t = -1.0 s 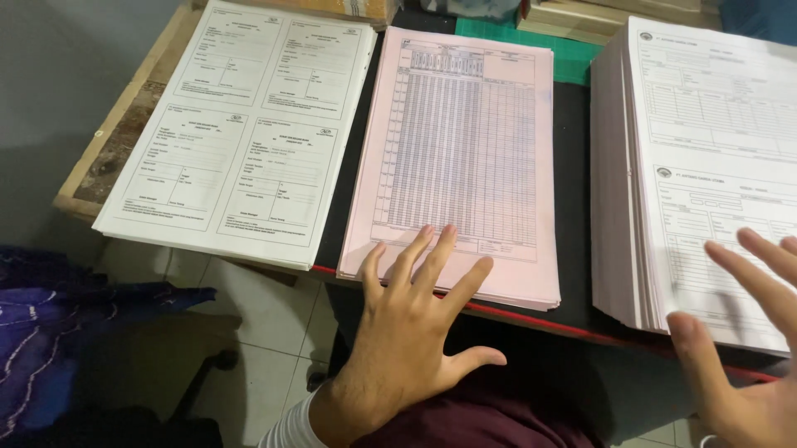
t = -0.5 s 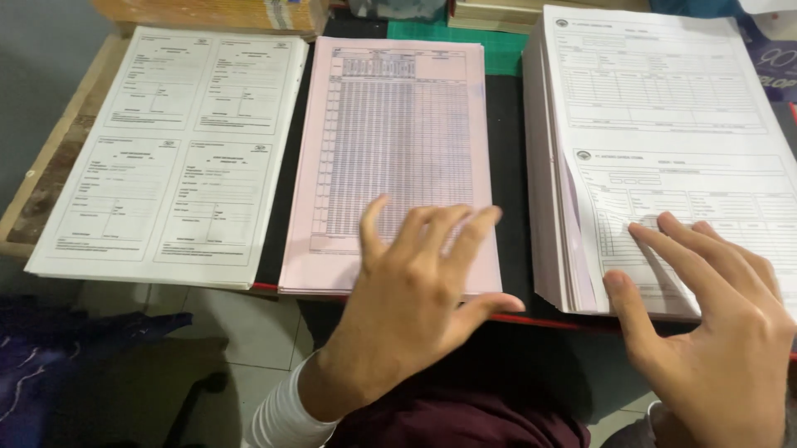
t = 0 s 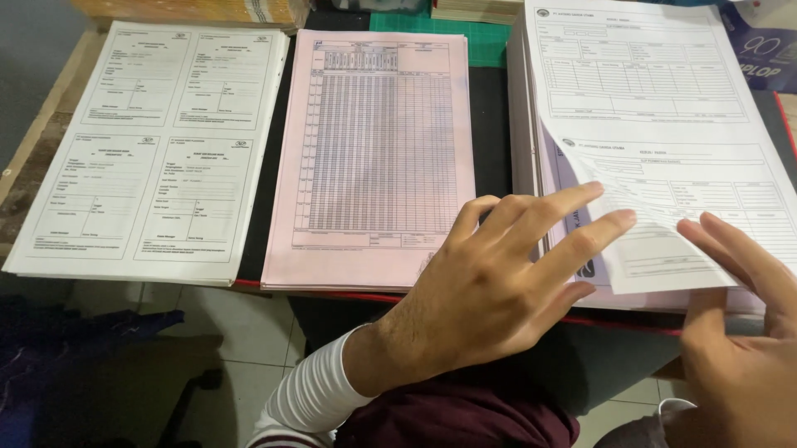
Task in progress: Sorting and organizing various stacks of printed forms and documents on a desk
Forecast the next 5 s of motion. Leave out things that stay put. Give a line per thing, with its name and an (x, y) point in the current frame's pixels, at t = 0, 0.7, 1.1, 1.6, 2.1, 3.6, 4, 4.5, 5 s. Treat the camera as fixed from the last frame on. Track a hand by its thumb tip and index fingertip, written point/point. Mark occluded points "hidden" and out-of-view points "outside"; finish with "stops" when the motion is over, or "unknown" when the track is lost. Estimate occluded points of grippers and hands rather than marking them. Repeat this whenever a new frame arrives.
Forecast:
white printed form sheet with round logos: (648, 139) (380, 173) (151, 167) (148, 155) (155, 153) (163, 149) stops
left hand: (590, 280)/(622, 219) (295, 266)/(294, 262) (75, 269)/(86, 276) (68, 287)/(68, 238) (90, 267)/(82, 241) (244, 286)/(231, 250) (243, 281)/(227, 253) (249, 288)/(234, 257) (253, 289)/(236, 259)
right hand: (712, 285)/(703, 223) (556, 285)/(525, 250) (294, 248)/(269, 248) (269, 244)/(224, 240) (265, 259)/(227, 235) (248, 308)/(227, 238) (192, 250)/(181, 198) (209, 176)/(201, 100) (237, 222)/(187, 134)

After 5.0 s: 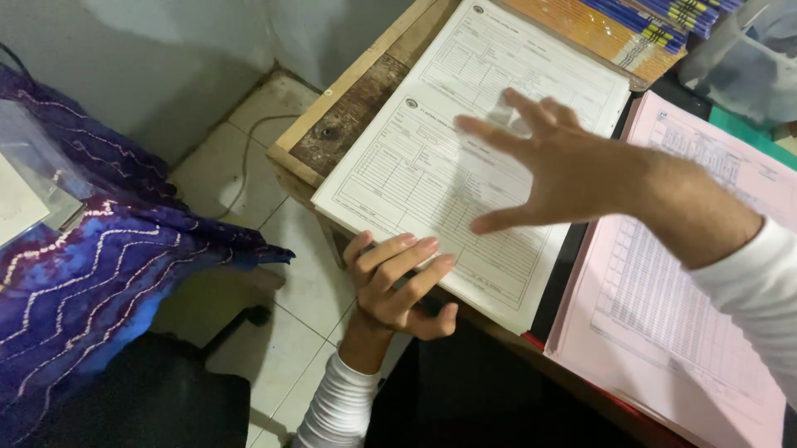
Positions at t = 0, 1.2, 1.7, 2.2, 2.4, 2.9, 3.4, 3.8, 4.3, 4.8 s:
pink stock issue note sheet: hidden outside outside outside outside (796, 296) (794, 298) (785, 292) stops
left hand: (456, 305)/(449, 266) (642, 401)/(612, 358) (628, 394)/(598, 373) (620, 395)/(600, 369) (630, 392)/(618, 353) (610, 395)/(597, 311) (576, 396)/(577, 330) (558, 354)/(561, 329) (560, 358)/(558, 325) (555, 356)/(559, 323)

